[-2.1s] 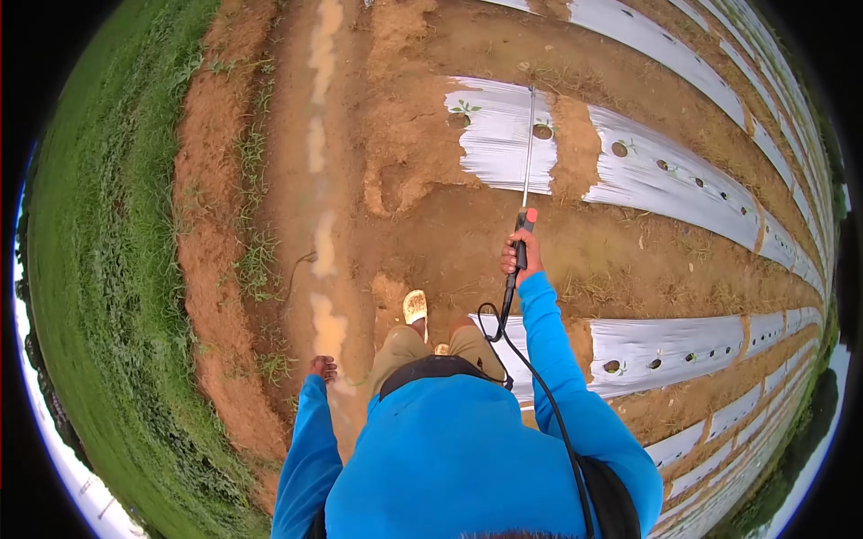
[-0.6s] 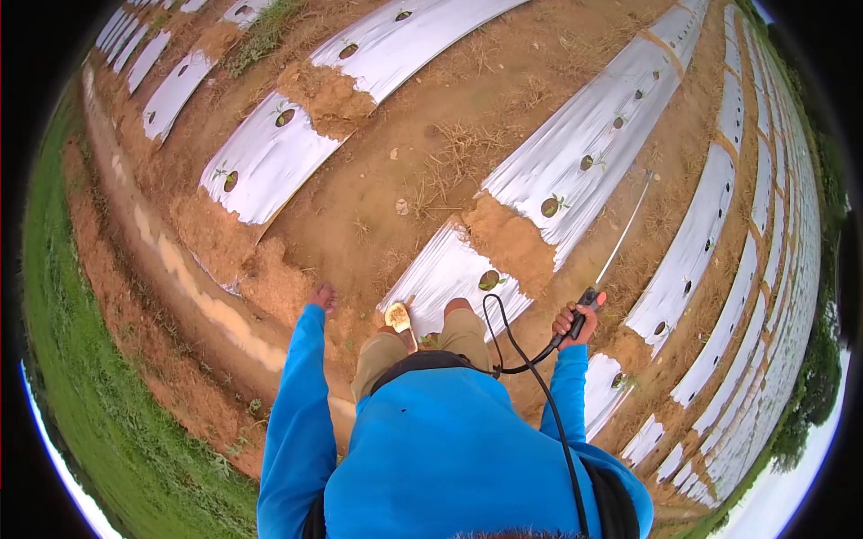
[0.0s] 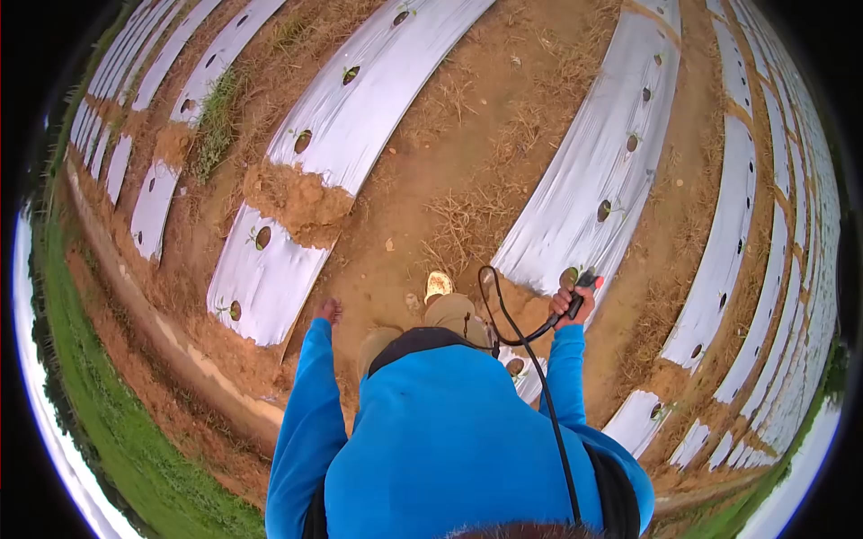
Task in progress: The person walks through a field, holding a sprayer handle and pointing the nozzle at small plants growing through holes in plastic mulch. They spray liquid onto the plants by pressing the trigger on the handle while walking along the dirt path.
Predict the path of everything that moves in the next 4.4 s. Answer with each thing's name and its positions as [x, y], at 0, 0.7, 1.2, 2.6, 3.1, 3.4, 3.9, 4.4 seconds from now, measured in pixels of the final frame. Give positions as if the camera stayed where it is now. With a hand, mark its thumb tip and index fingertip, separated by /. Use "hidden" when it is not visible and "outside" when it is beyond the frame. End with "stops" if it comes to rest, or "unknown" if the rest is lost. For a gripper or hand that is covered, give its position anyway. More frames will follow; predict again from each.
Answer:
sprayer wand with black handle: [585, 282] [629, 48] [650, 3] outside outside outside outside hidden
left hand: [333, 310]/[337, 313] [419, 17]/[422, 23] [480, 2]/[477, 10] outside outside outside outside outside
right hand: [579, 296]/[572, 299] [628, 50]/[622, 52] [647, 5]/[643, 3] outside outside outside outside unknown

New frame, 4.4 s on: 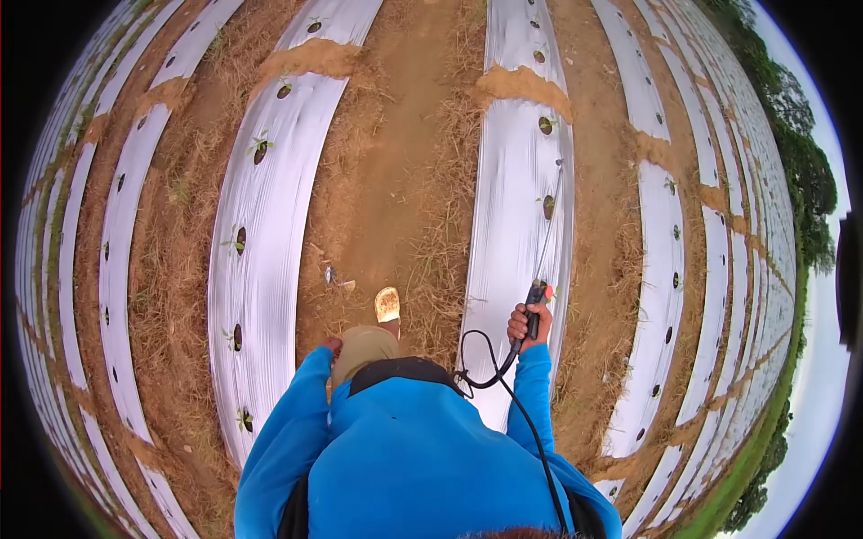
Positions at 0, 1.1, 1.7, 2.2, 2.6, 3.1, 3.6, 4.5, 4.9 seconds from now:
sprayer wand with black handle: [535, 292] [538, 17] outside outside outside outside outside outside outside
left hand: [343, 337]/[343, 343] [375, 71]/[376, 76] outside outside outside outside outside outside outside
right hand: [533, 305]/[527, 310] [538, 20]/[534, 21] outside outside outside outside outside outside outside

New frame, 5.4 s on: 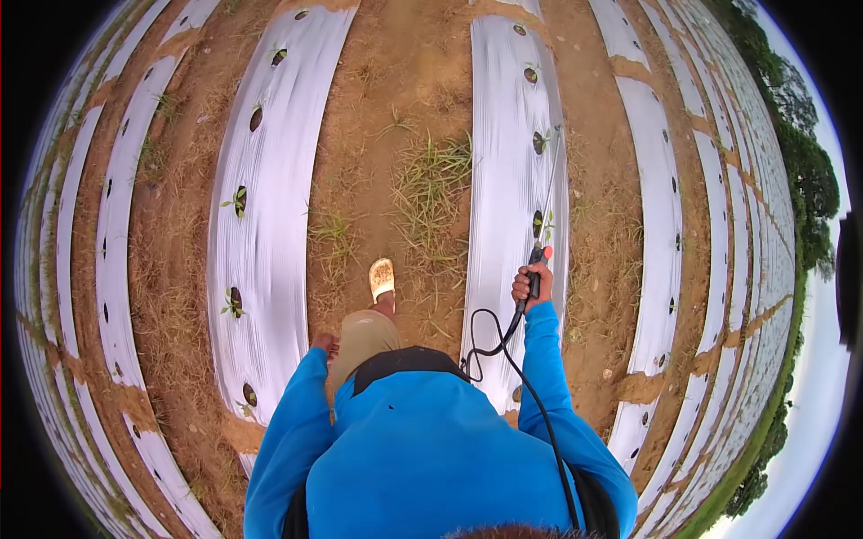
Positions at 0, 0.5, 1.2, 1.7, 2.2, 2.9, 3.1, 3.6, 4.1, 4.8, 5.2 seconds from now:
sprayer wand with black handle: [537, 255] [532, 100] outside outside outside outside outside outside outside outside outside
left hand: [336, 338]/[336, 341] [325, 147]/[328, 152] [357, 31]/[359, 34] outside outside outside outside outside outside outside outside
right hand: [532, 265]/[528, 273] [529, 107]/[526, 113] outside outside outside outside outside outside outside outside outside

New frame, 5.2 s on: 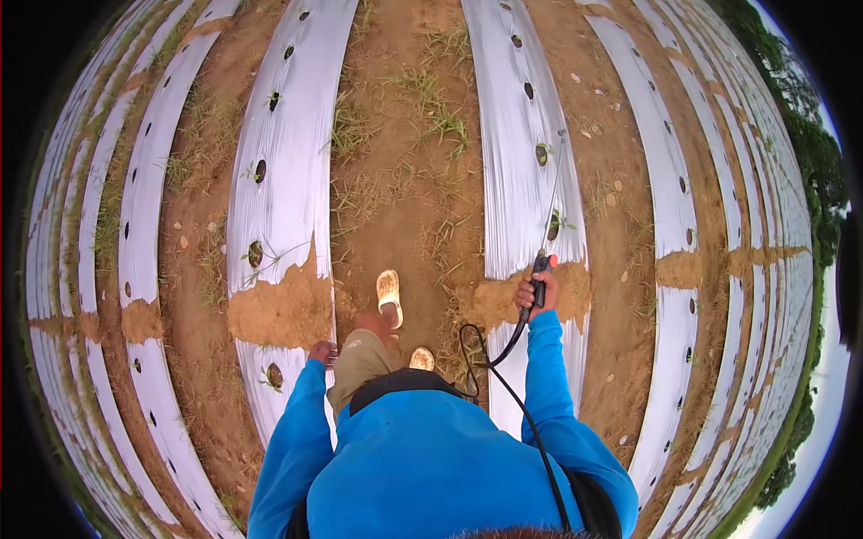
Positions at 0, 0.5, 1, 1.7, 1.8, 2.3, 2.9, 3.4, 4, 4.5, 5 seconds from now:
sprayer wand with black handle: [541, 264] [521, 97] [495, 12] outside outside outside outside outside outside outside outside
left hand: [331, 343]/[334, 347] [346, 146]/[348, 153] [347, 86]/[348, 91] [359, 8]/[358, 12] outside outside outside outside outside outside outside
right hand: [538, 275]/[531, 280] [522, 103]/[516, 109] [496, 14]/[492, 17] outside outside outside outside outside outside outside outside

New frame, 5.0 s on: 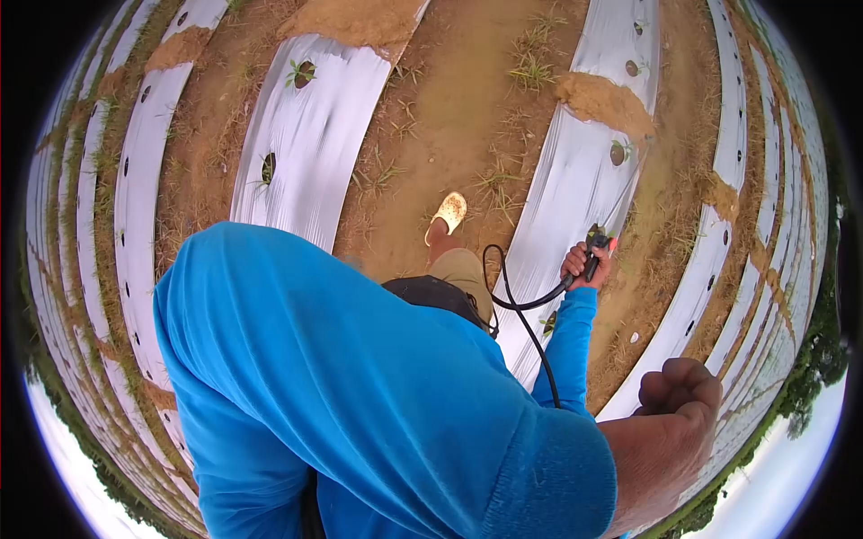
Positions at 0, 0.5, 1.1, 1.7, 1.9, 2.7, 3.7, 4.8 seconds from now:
sprayer wand with black handle: [596, 240] [644, 83] outside outside outside hidden hidden hidden
left hand: [637, 479]/[640, 421] [429, 36]/[424, 41] outside outside outside outside unknown
right hand: [597, 249]/[587, 250] [641, 89]/[635, 94] outside outside outside unknown

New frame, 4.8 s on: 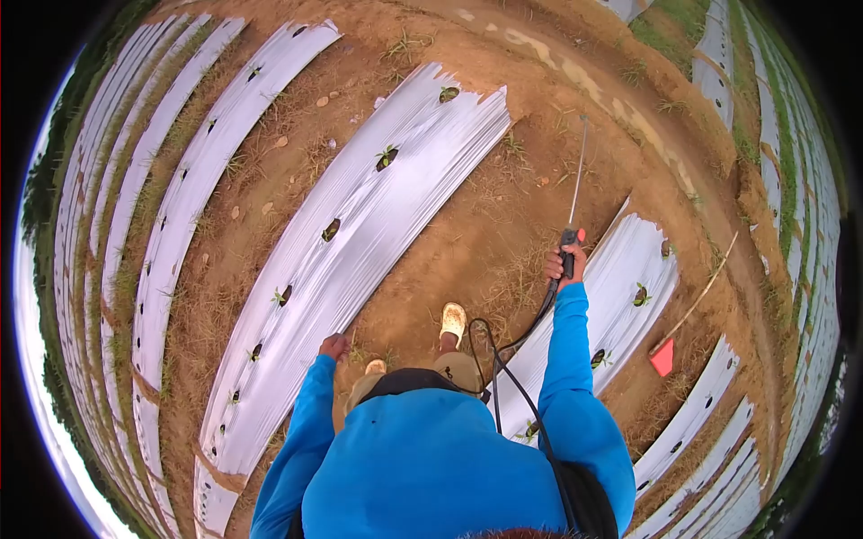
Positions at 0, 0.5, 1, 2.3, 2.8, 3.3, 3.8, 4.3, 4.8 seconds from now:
sprayer wand with black handle: [568, 239] [475, 229] [421, 330] [246, 454] [223, 486] [213, 507] [213, 519] [210, 531] outside
left hand: [343, 337]/[348, 342] [345, 383]/[351, 385] [357, 416]/[364, 417] [340, 509]/[342, 506] [337, 519]/[337, 516] [301, 524]/[301, 522] [288, 534]/[287, 533] outside outside
right hand: [568, 247]/[562, 252] [484, 241]/[480, 250] [438, 343]/[441, 348] [251, 457]/[256, 458] [226, 486]/[229, 486] [214, 507]/[216, 507] [213, 518]/[215, 518] [212, 531]/[213, 531] outside

